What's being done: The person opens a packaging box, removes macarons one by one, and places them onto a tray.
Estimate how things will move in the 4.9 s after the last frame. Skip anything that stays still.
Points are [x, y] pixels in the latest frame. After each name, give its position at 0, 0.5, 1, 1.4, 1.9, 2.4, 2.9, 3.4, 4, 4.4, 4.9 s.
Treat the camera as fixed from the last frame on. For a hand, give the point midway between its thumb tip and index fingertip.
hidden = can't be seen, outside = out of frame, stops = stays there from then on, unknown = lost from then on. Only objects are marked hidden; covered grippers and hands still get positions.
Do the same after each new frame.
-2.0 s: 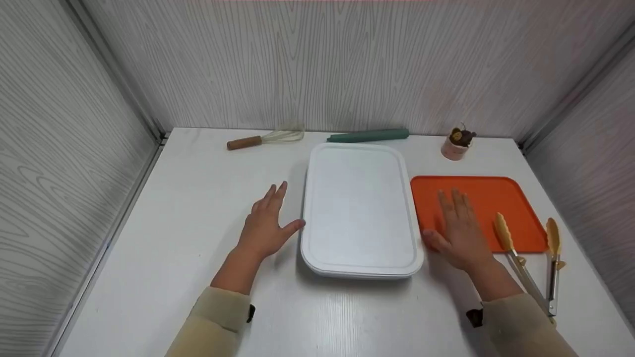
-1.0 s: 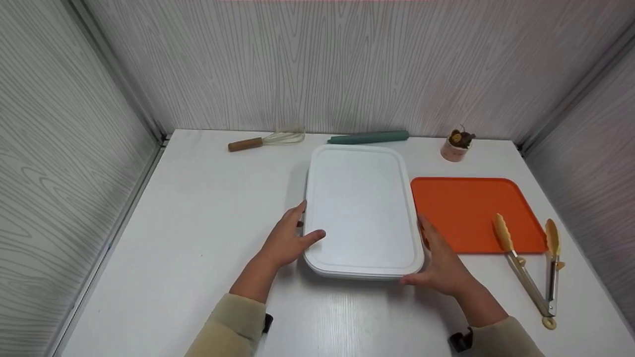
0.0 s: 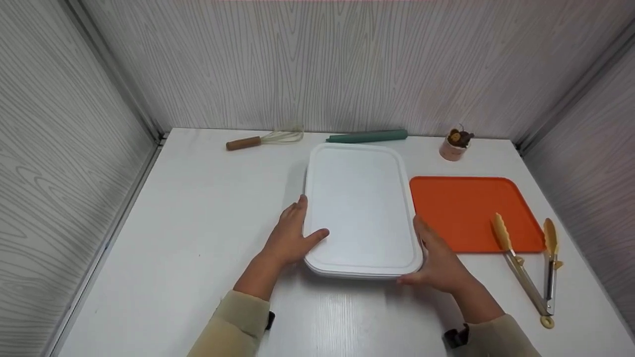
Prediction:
white box lid: [361, 207] [359, 200] [334, 202] [310, 204] [293, 210] [271, 217] [251, 223] [236, 231] [231, 243] [230, 250] [232, 252]
left hand: [312, 207] [305, 201] [278, 204] [251, 208] [234, 214] [210, 221] [190, 230] [173, 235] [173, 247] [176, 249] [211, 253]
right hand: [400, 241] [400, 233] [380, 240] [358, 247] [338, 256] [314, 266] [291, 278] [275, 287] [273, 297] [270, 302] [275, 302]

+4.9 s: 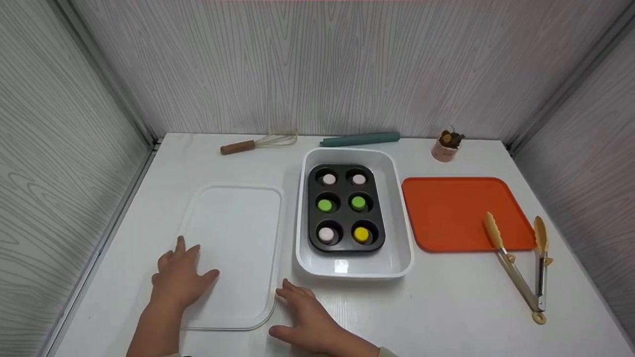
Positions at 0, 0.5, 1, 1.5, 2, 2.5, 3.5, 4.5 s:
white box lid: [226, 255] [229, 244] [227, 225] [229, 217] stops
yellow-tipped tongs: [525, 263] [525, 263] [525, 263] [525, 263] [525, 257] [523, 253] [523, 253] [427, 180]
left hand: [206, 256] [248, 261] [247, 236] [245, 231] [267, 213] [307, 235] stops
right hand: [269, 304] [292, 308] [360, 299] [477, 254] [518, 258] [521, 252] [524, 251] [426, 183]

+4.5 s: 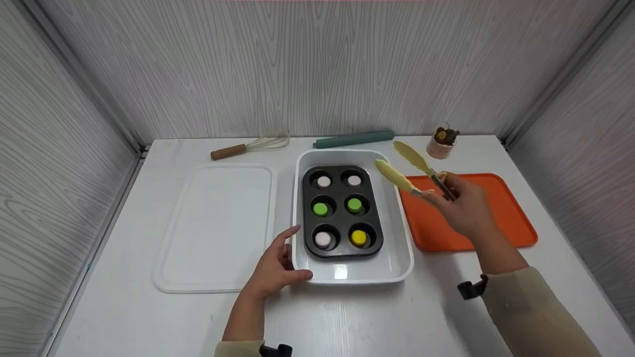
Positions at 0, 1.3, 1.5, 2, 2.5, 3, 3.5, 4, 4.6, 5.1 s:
yellow-tipped tongs: [424, 181] [363, 226] [361, 228] [356, 230] [353, 229] [350, 230] [351, 231] [361, 222] [409, 177] [441, 170]
pale pink macaron: [322, 239] [322, 239] [322, 239] [322, 239] [322, 239] [322, 238] [322, 237] [326, 226] [367, 176] [403, 166]
right hand: [423, 184] [364, 224] [362, 227] [359, 229] [357, 231] [354, 232] [355, 233] [364, 222] [409, 175] [443, 171]

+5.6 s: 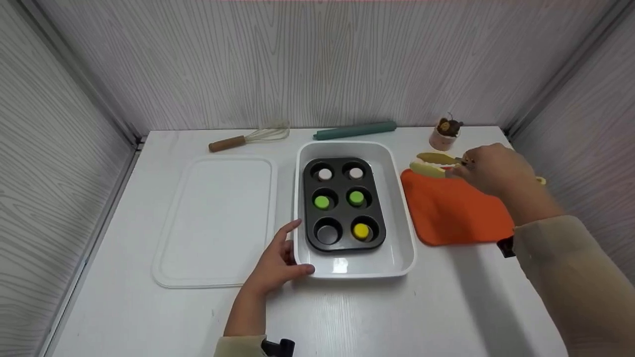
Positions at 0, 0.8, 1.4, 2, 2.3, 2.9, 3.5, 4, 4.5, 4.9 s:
yellow-tipped tongs: [450, 167] [450, 176] [446, 179] [452, 173] [447, 167] [406, 166] [369, 176] [355, 191] [349, 197] [349, 195]
pale pink macaron: [417, 164] [420, 175] stops
right hand: [452, 167] [449, 179] [445, 185] [452, 175] [445, 171] [407, 167] [370, 175] [358, 191] [351, 198] [351, 197]

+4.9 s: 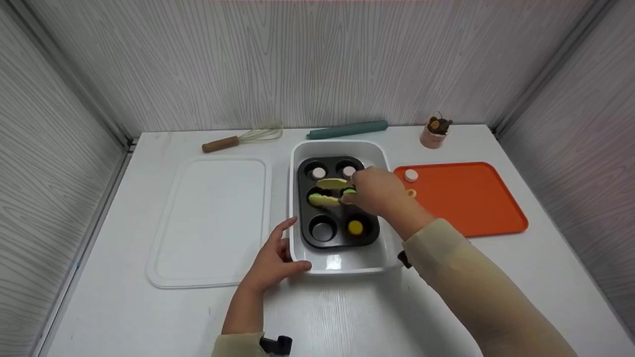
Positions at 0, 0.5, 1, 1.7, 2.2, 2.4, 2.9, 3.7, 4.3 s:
yellow-tipped tongs: [343, 192] [339, 196] [340, 196] [358, 183] [414, 164] [436, 163] [465, 172] stops
green macaron: [315, 199] [316, 197] [316, 196] [328, 182] [382, 159] [404, 157] [441, 166] [445, 171] [444, 172]
right hand: [345, 194] [342, 197] [342, 199] [362, 186] [416, 166] [436, 168] [466, 176] stops

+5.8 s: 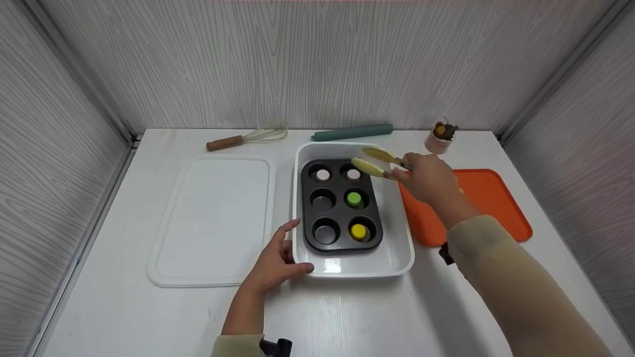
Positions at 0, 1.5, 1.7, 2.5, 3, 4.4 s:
yellow-tipped tongs: [389, 167] [341, 170] [337, 170] [335, 172] [338, 173] [340, 164]
right hand: [392, 168] [345, 168] [340, 170] [341, 172] [341, 174] [344, 168]

